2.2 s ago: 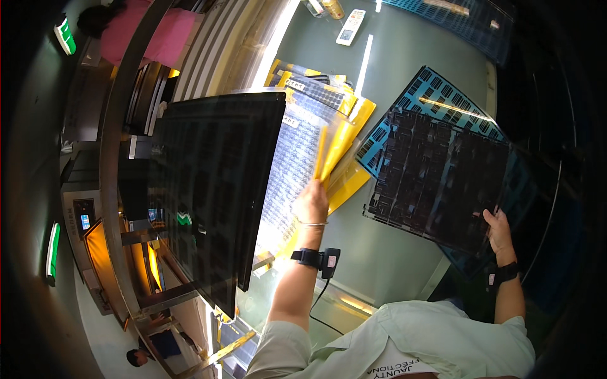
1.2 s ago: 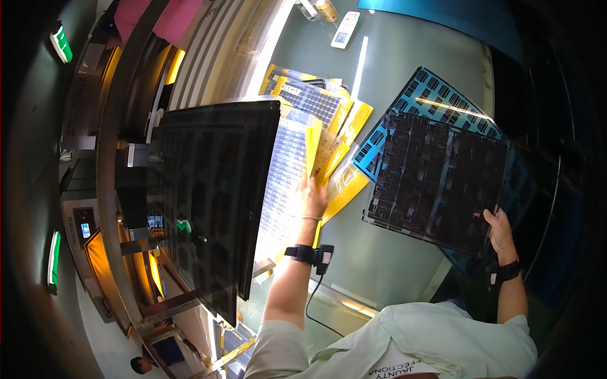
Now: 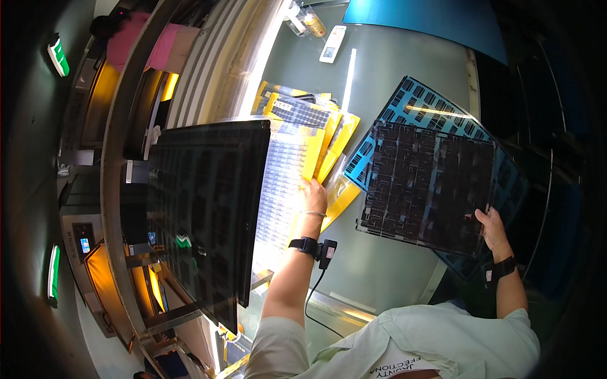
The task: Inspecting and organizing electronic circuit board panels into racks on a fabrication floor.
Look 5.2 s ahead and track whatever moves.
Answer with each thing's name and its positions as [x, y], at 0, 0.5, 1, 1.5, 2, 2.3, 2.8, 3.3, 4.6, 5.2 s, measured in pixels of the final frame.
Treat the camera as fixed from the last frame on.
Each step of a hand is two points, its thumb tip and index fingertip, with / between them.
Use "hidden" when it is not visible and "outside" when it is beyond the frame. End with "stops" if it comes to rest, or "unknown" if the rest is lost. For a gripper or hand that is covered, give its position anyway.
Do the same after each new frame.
black circuit film sheet: [429, 188] [429, 187] [429, 187] [429, 188] [453, 191] [457, 193] [458, 210] [444, 206] [425, 183] [427, 180]
yellow-edged sleeve with printed film: hidden hidden hidden [328, 172] [359, 280] [347, 312] [330, 320] [336, 308] [340, 298] [340, 298]
stack of yellow-edged film sleeves: [289, 171] [290, 170] [290, 171] [295, 183] [295, 183] [295, 183] [295, 183] [295, 183] [295, 183] [304, 180]
left hand: [320, 186]/[314, 185] [325, 178]/[311, 174] [318, 181]/[316, 179] [315, 227]/[320, 223] [362, 333]/[365, 328] [370, 350]/[370, 343] [366, 337]/[366, 333] [361, 294]/[355, 289] [342, 238]/[336, 236] [323, 213]/[308, 201]
right hand: [477, 211]/[473, 203] [477, 210]/[473, 202] [477, 210]/[473, 201] [477, 209]/[473, 201] [496, 205]/[493, 196] [504, 203]/[500, 198] [502, 227]/[499, 216] [496, 214]/[492, 201] [485, 193]/[480, 187] [483, 195]/[488, 187]

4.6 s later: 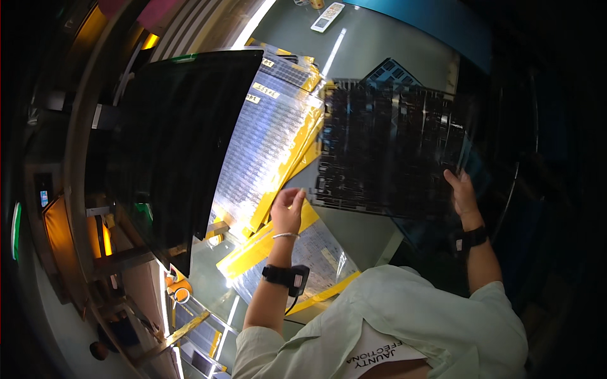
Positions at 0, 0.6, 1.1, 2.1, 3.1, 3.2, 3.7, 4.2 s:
stack of yellow-edged film sleeves: [267, 142] [270, 138] [272, 139] [261, 145] [271, 136] [272, 133] [262, 130] [261, 121]
left hand: [304, 192]/[297, 190] [286, 168]/[273, 154] [241, 179]/[241, 177] [286, 161]/[267, 146] [242, 168]/[236, 165] [241, 169]/[235, 167] [244, 165]/[240, 163] [249, 145]/[246, 147]
right hand: [448, 171]/[443, 165] [445, 176]/[450, 171] [397, 133]/[394, 121] [277, 112]/[272, 104] [316, 90]/[321, 83] [316, 85]/[324, 78] [244, 113]/[243, 107] [228, 133]/[227, 125]

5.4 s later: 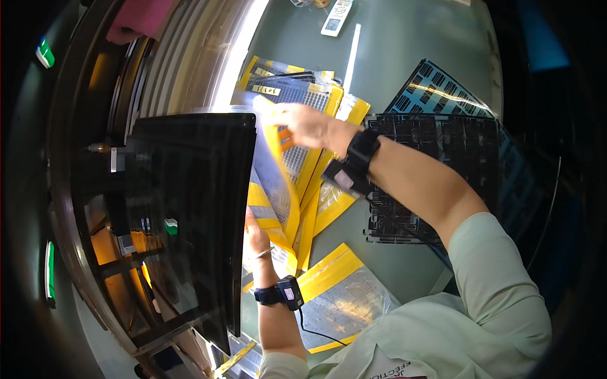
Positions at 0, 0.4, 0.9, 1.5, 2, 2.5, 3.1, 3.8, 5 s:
yellow-edged sleeve with printed film: [334, 301] [334, 301] [334, 301] [334, 301] [325, 311] [328, 319] [300, 375] [337, 322] [308, 152]
stack of yellow-edged film sleeves: [283, 166] [285, 153] [299, 156] [305, 159] [296, 185] [296, 185] [296, 185] [296, 185] [317, 153]
left hand: [249, 205]/[247, 204] [260, 209]/[252, 203] [302, 181]/[295, 172] [314, 212]/[300, 194] [323, 266]/[307, 253] [370, 341]/[343, 332] [279, 373]/[277, 369] [282, 350]/[259, 344] [284, 233]/[281, 219]
right hand: [269, 119]/[266, 122] [244, 153]/[235, 154] [336, 184]/[333, 178] [336, 206]/[337, 199] [328, 224]/[328, 219] [351, 268]/[344, 258] [332, 326]/[344, 312] [398, 282]/[385, 280] [322, 216]/[321, 211]

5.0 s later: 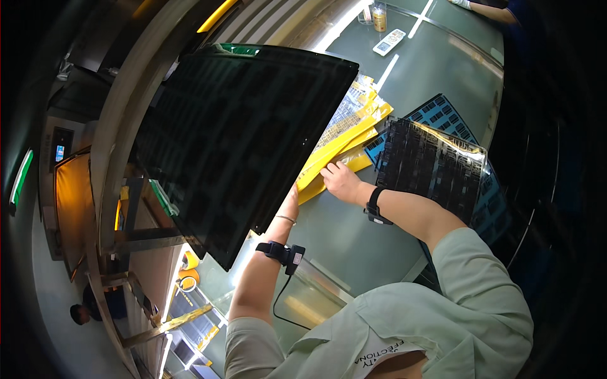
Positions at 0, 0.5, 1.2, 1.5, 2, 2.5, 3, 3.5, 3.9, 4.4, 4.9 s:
black circuit film sheet: [430, 175] [430, 175] [430, 175] [425, 168] [426, 172] [426, 182] [440, 210] [423, 274] [435, 285] [418, 296] [404, 308]
yellow-edged sleeve with printed film: [337, 128] [329, 135] [299, 146] stops
yellow-edged clear sleeve with number label: [345, 165] [331, 224] [314, 278] [296, 291] [290, 292] [290, 292] [292, 296] [292, 300] [293, 298] [282, 304] [281, 308]
stack of yellow-edged film sleeves: [341, 133] [334, 139] [303, 156] stops
left hand: [288, 194]/[290, 180] [293, 199]/[295, 186] [312, 314]/[292, 300] [292, 314]/[274, 299] [395, 225]/[387, 199] [387, 232]/[385, 213] [349, 298]/[327, 301] [349, 305]/[341, 305] [353, 302]/[346, 299] [322, 326]/[319, 326] [316, 326]/[313, 327]
right hand: [330, 184]/[330, 180] [330, 268]/[320, 268] [462, 220]/[468, 211] [477, 192]/[481, 193] [473, 200]/[480, 200] [470, 202]/[468, 202] [480, 243]/[479, 232] [471, 297]/[470, 283] [475, 312]/[476, 300] [464, 317]/[462, 306] [452, 317]/[449, 310]

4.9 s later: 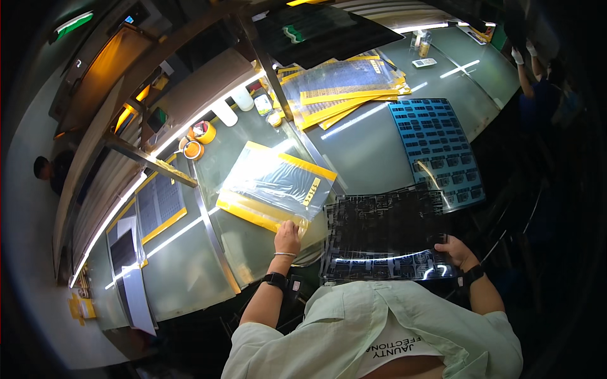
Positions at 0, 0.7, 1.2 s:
black circuit film sheet: [387, 237] [369, 224] [370, 219]
right hand: [436, 246]/[432, 240] [415, 237]/[413, 232] [413, 236]/[409, 228]

